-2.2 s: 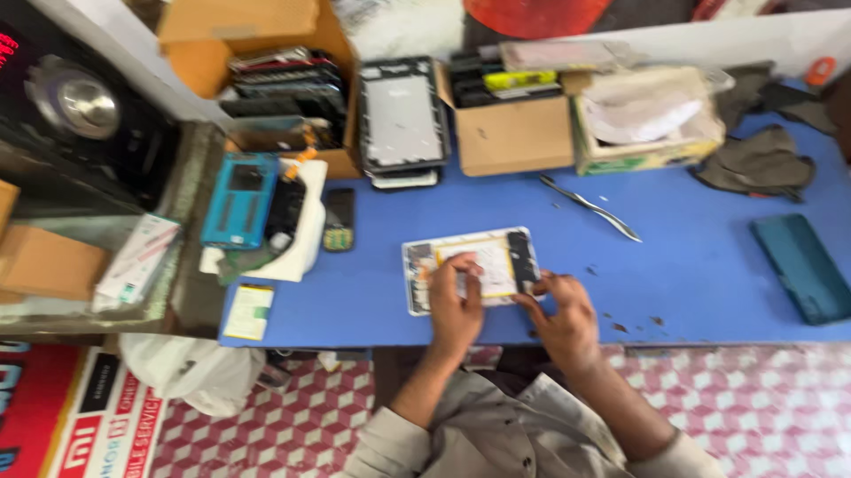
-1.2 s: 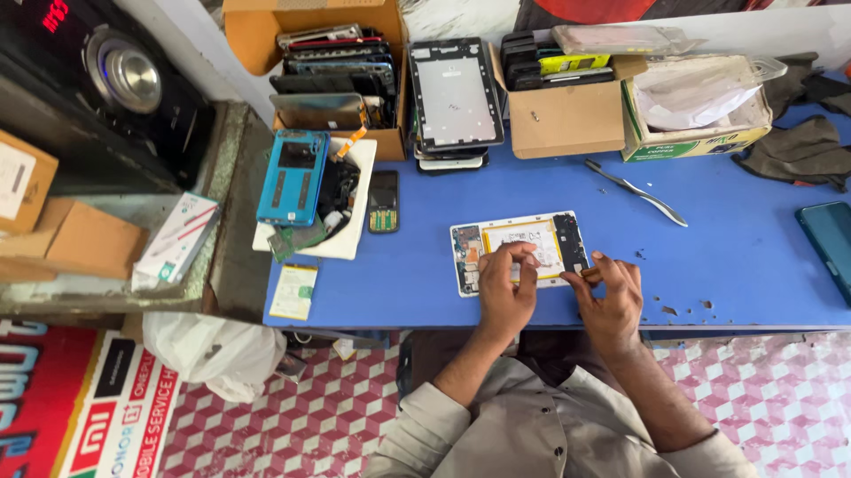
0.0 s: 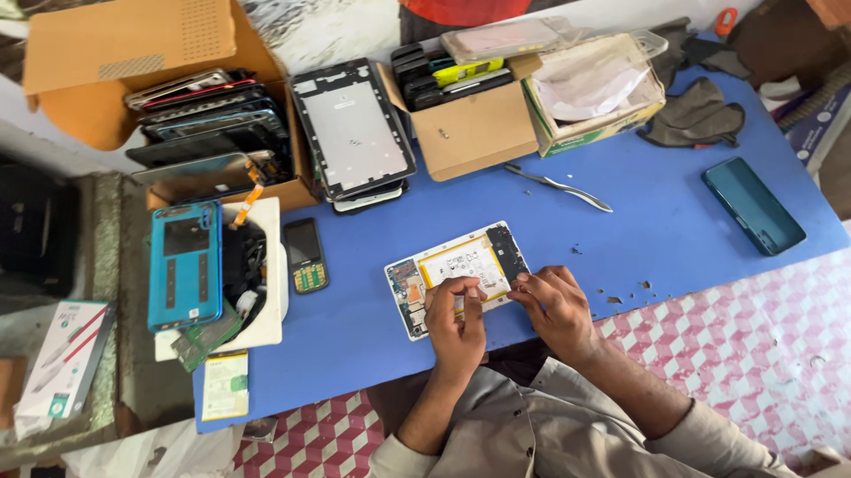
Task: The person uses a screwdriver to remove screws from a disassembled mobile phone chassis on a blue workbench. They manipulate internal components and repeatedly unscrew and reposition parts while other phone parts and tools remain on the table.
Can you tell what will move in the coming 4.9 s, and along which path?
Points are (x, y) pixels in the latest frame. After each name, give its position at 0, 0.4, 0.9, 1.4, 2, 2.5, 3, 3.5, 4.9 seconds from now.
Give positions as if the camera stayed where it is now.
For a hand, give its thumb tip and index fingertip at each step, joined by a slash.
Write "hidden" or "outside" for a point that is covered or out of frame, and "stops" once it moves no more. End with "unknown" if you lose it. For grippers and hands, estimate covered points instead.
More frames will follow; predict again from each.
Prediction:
yellow precision screwdriver: hidden hidden hidden hidden (633, 219) (627, 214) (626, 214) (542, 197) (525, 207)
left hand: (472, 289)/(476, 283) (471, 288)/(473, 283) (486, 283)/(483, 270) (493, 285)/(489, 273) (505, 297)/(500, 286) (511, 290)/(502, 271) (512, 285)/(501, 259) (526, 280)/(503, 238) (518, 267)/(501, 240)
right hand: (512, 292)/(523, 273) (519, 288)/(525, 275) (542, 284)/(528, 274) (533, 293)/(525, 278) (620, 231)/(653, 191) (611, 228)/(638, 188) (614, 222)/(647, 182) (532, 210)/(559, 168) (519, 220)/(538, 177)

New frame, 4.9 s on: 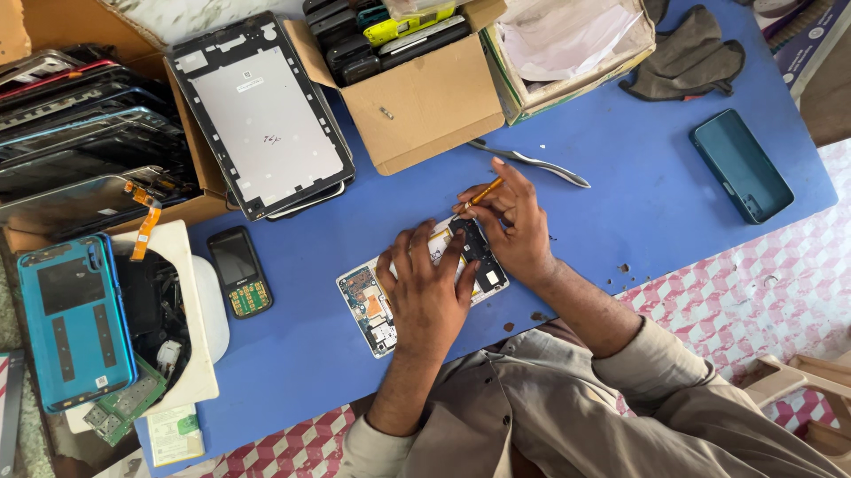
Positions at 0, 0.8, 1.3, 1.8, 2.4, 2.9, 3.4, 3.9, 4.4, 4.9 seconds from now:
right hand: (476, 207)/(497, 160) (478, 207)/(499, 159) (476, 208)/(500, 161) (474, 211)/(498, 169) (473, 213)/(496, 171) (474, 208)/(503, 167) (477, 207)/(507, 165) stops

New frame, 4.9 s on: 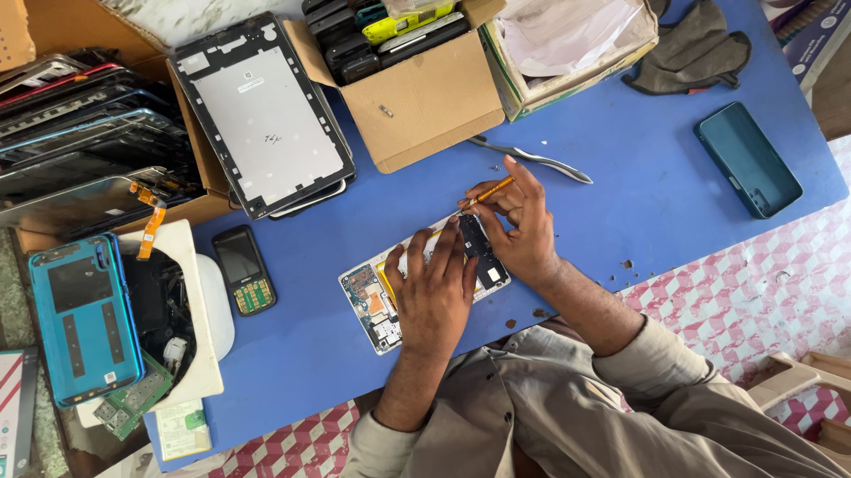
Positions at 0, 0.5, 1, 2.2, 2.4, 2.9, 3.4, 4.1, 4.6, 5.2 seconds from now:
yellow precision screwdriver: (491, 191) (493, 190) (491, 187) (491, 182) (492, 181) (493, 180) (489, 187) (484, 195) (475, 202) (462, 212)
right hand: (478, 205)/(509, 158) (478, 205)/(511, 156) (478, 206)/(510, 151) (476, 204)/(508, 144) (476, 202)/(508, 143) (477, 202)/(511, 143) (477, 206)/(506, 152) (470, 209)/(497, 163) (467, 214)/(485, 174) (455, 221)/(458, 193)

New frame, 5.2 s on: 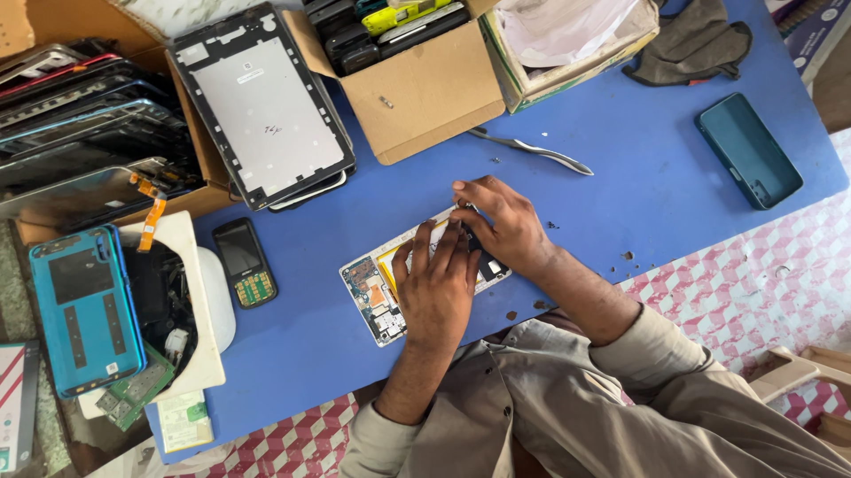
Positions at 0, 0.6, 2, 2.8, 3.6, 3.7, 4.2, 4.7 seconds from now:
yellow precision screwdriver: (464, 203) hidden hidden (456, 195) hidden hidden hidden (451, 190)
right hand: (457, 212)/(461, 183) (449, 208)/(447, 175) (458, 210)/(443, 182) (460, 209)/(449, 177) (457, 208)/(444, 173) stops

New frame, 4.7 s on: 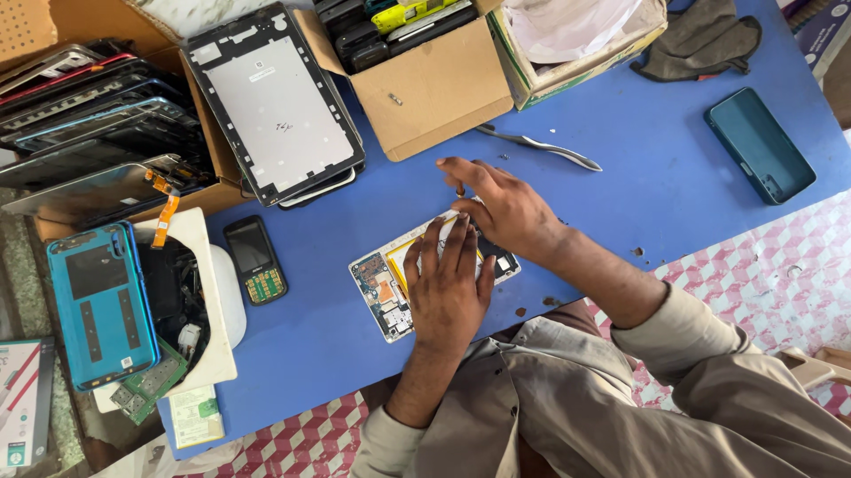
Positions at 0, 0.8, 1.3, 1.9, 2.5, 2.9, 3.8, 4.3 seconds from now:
yellow precision screwdriver: (459, 187) hidden hidden hidden hidden (629, 187) (618, 198) (590, 209)
left hand: (491, 259)/(468, 227) (493, 260)/(468, 228) (465, 254)/(445, 222) (462, 258)/(447, 231) (471, 257)/(454, 236) (479, 261)/(472, 231) (482, 258)/(477, 238) (481, 261)/(468, 240)
right hand: (458, 205)/(449, 168) (466, 205)/(449, 182) (466, 203)/(438, 184) (464, 208)/(432, 185) (473, 190)/(483, 146) (603, 200)/(659, 156) (599, 208)/(642, 170) (572, 218)/(618, 175)

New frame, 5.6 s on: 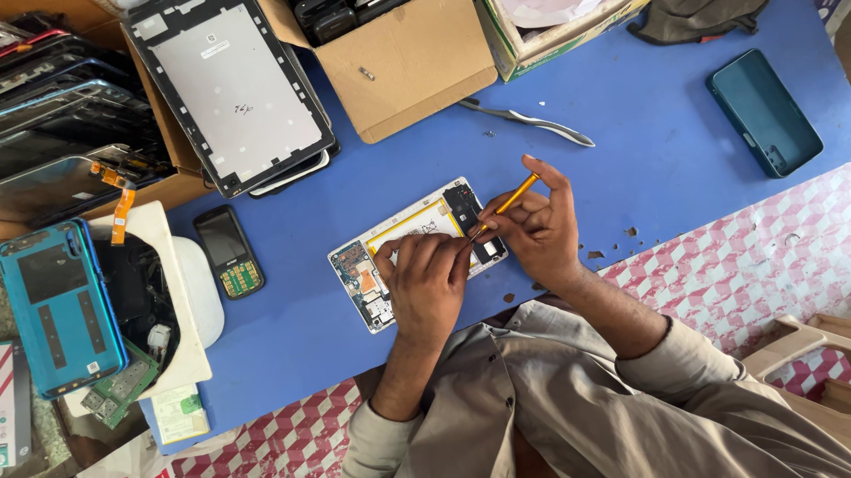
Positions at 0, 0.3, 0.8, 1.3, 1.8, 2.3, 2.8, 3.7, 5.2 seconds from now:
right hand: (496, 215)/(528, 161) (495, 216)/(526, 167) (499, 217)/(528, 170) (499, 218)/(528, 175) (501, 218)/(529, 173) (501, 215)/(534, 169) (497, 218)/(533, 173) (501, 215)/(534, 170) (499, 227)/(537, 185)

